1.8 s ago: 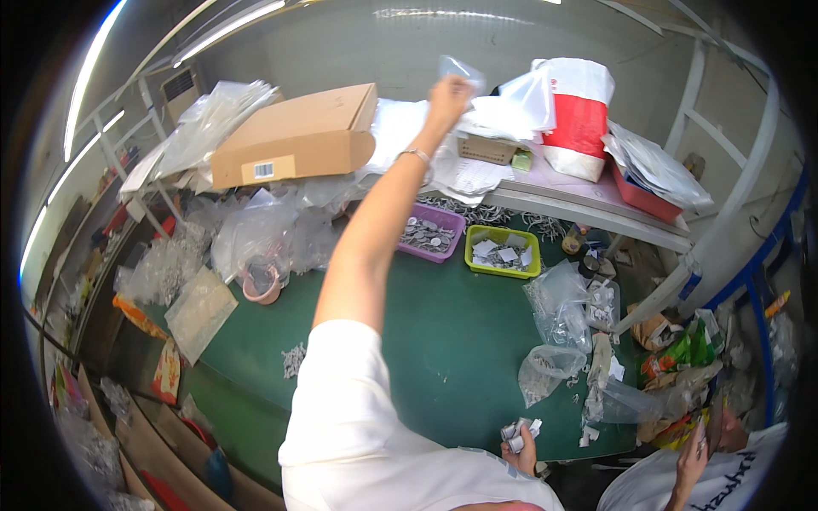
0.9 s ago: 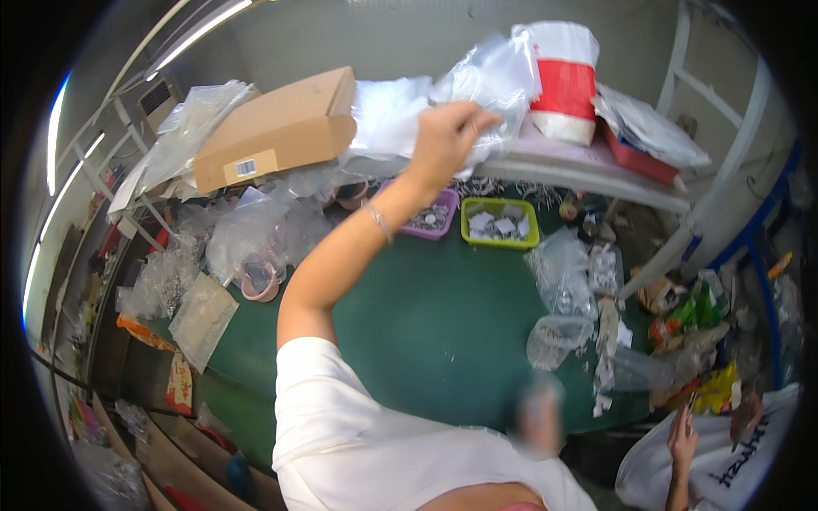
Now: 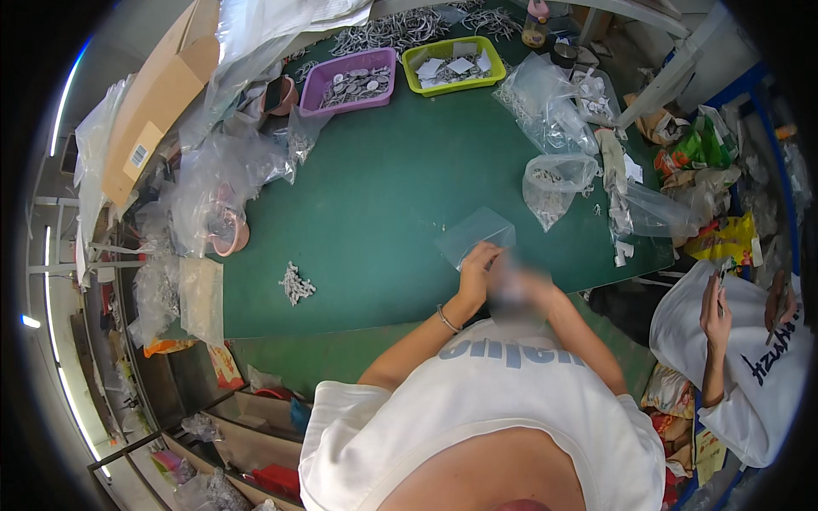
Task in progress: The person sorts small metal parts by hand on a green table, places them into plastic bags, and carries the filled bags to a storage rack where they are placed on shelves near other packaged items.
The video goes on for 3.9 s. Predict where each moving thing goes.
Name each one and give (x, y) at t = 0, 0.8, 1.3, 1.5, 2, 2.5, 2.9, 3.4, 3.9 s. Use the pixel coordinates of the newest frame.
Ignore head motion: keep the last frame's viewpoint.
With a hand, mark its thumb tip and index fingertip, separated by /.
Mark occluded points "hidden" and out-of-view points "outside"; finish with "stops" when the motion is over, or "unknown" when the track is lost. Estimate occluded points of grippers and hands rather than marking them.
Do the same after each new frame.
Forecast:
small clear plastic bag: (477, 238) (497, 226) (507, 234) (510, 235) (526, 265) (579, 325) (619, 368) (647, 354) (596, 327)
handful of flat metal tags: hidden (528, 268) (529, 258) (525, 255) (529, 279) (573, 333) (580, 334) (588, 335) (597, 336)
left hand: (501, 257)/(502, 251) (517, 263)/(521, 258) (516, 258)/(519, 254) (511, 254)/(515, 251) (513, 249)/(516, 247) (580, 319)/(583, 318) (608, 380)/(627, 345) (630, 363)/(649, 347) (493, 307)/(479, 289)
right hand: (501, 276)/(500, 269) (522, 258)/(524, 250) (521, 255)/(521, 252) (517, 261)/(524, 256) (546, 270)/(544, 280) (585, 335)/(576, 346) (623, 380)/(613, 388) (689, 287)/(686, 296) (660, 298)/(657, 309)

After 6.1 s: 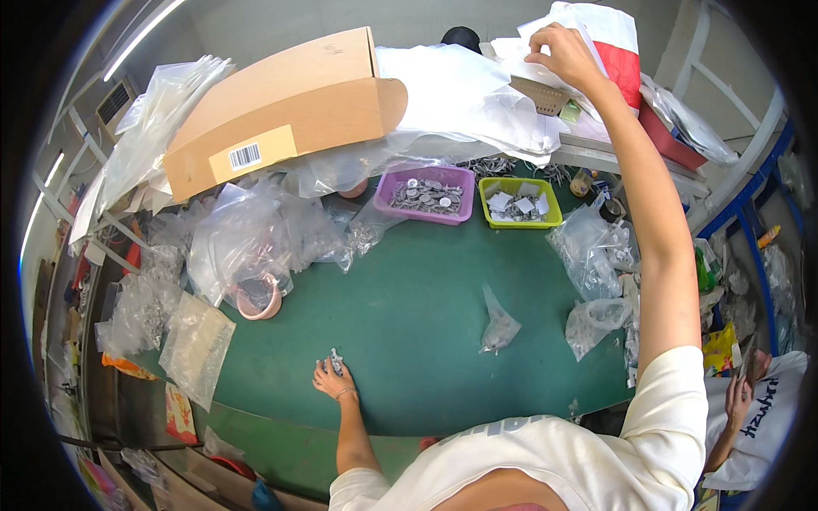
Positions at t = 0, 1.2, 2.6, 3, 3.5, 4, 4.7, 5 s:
small clear plastic bag: (547, 31) hidden (507, 382) (505, 392) (431, 416) (334, 456) (320, 405) (333, 395)
pile of small grey metal parts: (335, 364) (335, 364) (335, 364) (335, 364) (335, 364) (326, 375) (370, 350) (406, 355)
left hand: (340, 363)/(329, 359) (382, 343)/(351, 329) (501, 412)/(499, 412) (481, 404)/(483, 403) (395, 427)/(398, 417) (321, 478)/(318, 470) (308, 423)/(306, 415) (323, 406)/(321, 398)

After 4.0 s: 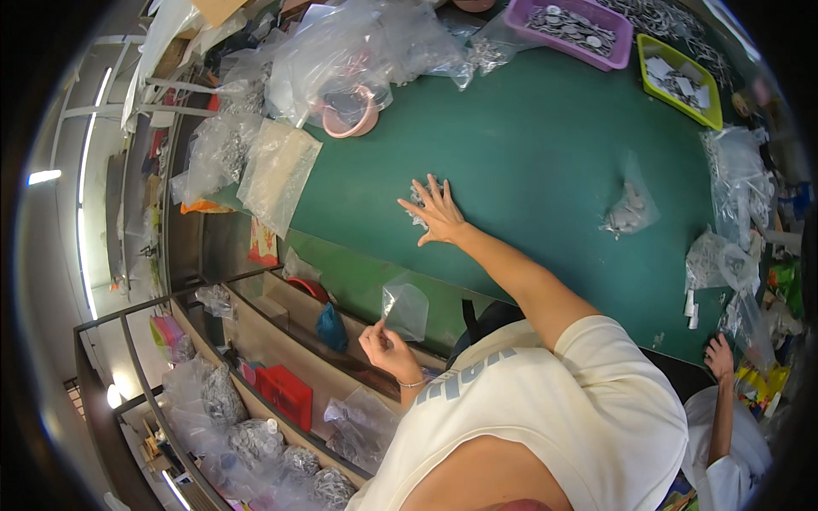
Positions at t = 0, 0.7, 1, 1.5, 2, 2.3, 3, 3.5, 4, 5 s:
small clear plastic bag: (405, 308) (407, 248) (425, 239) (411, 218) (415, 220) (413, 221) (421, 225) stops
pile of small grey metal parts: (419, 207) (474, 186) (514, 202) (539, 217) (544, 222) stops
single small grey metal part: hidden hidden hidden hidden hidden (560, 244) (574, 284) (593, 298) hidden hidden
left hand: (384, 330)/(383, 321) (385, 265)/(384, 256) (406, 246)/(406, 237) (425, 230)/(429, 222) (454, 239)/(459, 230) (454, 241)/(455, 230) (566, 285)/(576, 276) (584, 291)/(585, 289) (528, 239)/(527, 240) (606, 306)/(609, 285)
right hand: (424, 240)/(408, 202) (468, 197)/(470, 179) (518, 200)/(513, 188) (546, 219)/(547, 206) (576, 225)/(573, 221) (561, 250)/(554, 243) (583, 293)/(579, 284) (606, 308)/(603, 298) (607, 302)/(639, 290) (639, 308)/(647, 305)

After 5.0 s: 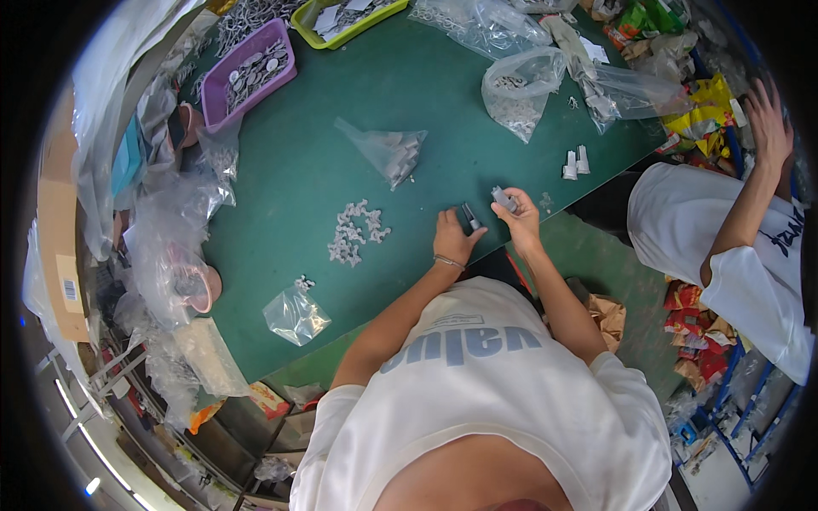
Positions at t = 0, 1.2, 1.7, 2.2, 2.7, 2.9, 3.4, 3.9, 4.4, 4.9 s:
pair of flat silver metal pieces: (501, 201) (561, 198) (588, 191) (601, 190) (601, 191) (592, 186) (564, 183) (704, 128) (674, 113) (669, 123)
left hand: (474, 227)/(456, 211) (541, 204)/(541, 182) (569, 198)/(569, 176) (582, 199)/(581, 173) (578, 199)/(579, 175) (572, 198)/(572, 173) (552, 198)/(545, 173) (577, 183)/(576, 164) (647, 112)/(641, 88) (623, 77)/(619, 76)
right hand: (493, 204)/(499, 193) (553, 205)/(560, 184) (581, 199)/(586, 177) (594, 198)/(600, 177) (594, 196)/(598, 176) (586, 191)/(590, 173) (558, 188)/(559, 184) (703, 129)/(701, 128) (671, 109)/(668, 111) (657, 123)/(658, 121)

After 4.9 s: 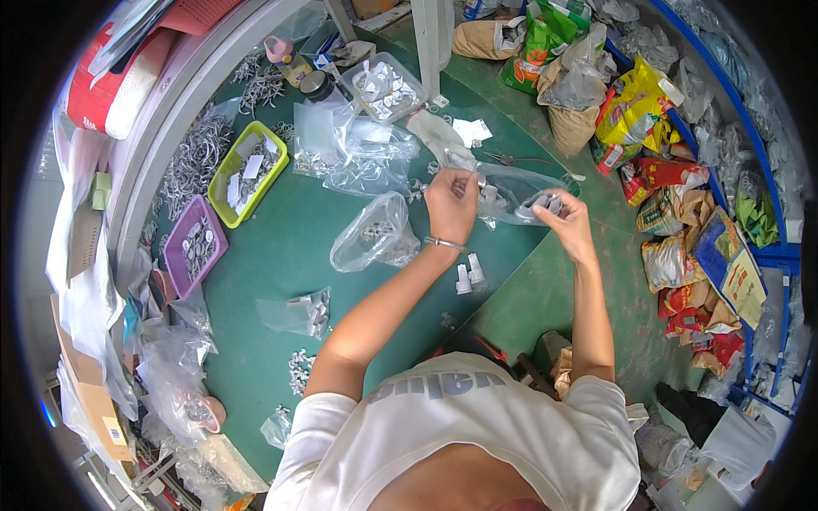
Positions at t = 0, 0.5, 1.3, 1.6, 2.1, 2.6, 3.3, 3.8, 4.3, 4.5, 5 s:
pair of flat silver metal pieces: (547, 204) (526, 221) (511, 196) (492, 206) hidden hidden hidden hidden hidden hidden hidden
pair of flat silver metal pieces: (469, 275) (469, 275) (469, 275) (469, 275) (463, 276) (407, 315) (394, 310) (444, 176) (380, 156) (361, 186) (366, 182)
crumpled clear plastic bag: (372, 158) (372, 158) (372, 158) (372, 158) (372, 158) (372, 158) (372, 158) (372, 158) (359, 169) (343, 183) (356, 188)
left hand: (476, 179)/(472, 180) (474, 194)/(471, 194) (468, 192)/(466, 190) (468, 212)/(461, 188) (433, 317)/(428, 300) (411, 332)/(397, 310) (401, 322)/(391, 304) (388, 304)/(376, 286) (345, 271)/(342, 264) (327, 208)/(323, 214) (344, 194)/(342, 178)
right hand: (535, 208)/(537, 203) (519, 227)/(520, 214) (521, 196)/(524, 187) (473, 278)/(495, 254) (452, 284)/(459, 268) (400, 326)/(396, 309) (386, 318)/(394, 307) (428, 178)/(432, 171) (381, 163)/(378, 155) (366, 192)/(356, 189) (345, 180)/(348, 181)

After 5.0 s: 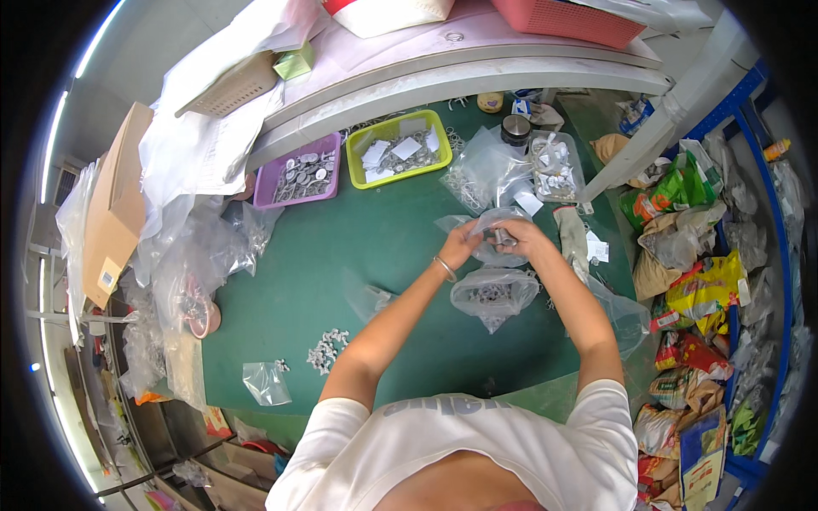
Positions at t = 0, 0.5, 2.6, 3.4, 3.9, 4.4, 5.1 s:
crumpled clear plastic bag: (496, 238) (547, 205) (549, 195) stops
open plastic bag of small metal rings: (493, 295) (493, 295) (428, 344) (442, 335) (439, 343) stops
small metal ring: hidden hidden hidden hidden (438, 351) (428, 390) hidden
left hand: (481, 234)/(485, 220) (526, 196)/(524, 176) (425, 367)/(420, 363) (439, 378)/(436, 377) (423, 379)/(419, 365) (398, 399)/(397, 384) (361, 382)/(345, 371)
right hand: (488, 223)/(487, 225) (542, 208)/(550, 205) (460, 361)/(457, 356) (438, 326)/(439, 323) (451, 346)/(448, 339) (430, 390)/(423, 391) (375, 396)/(365, 376)

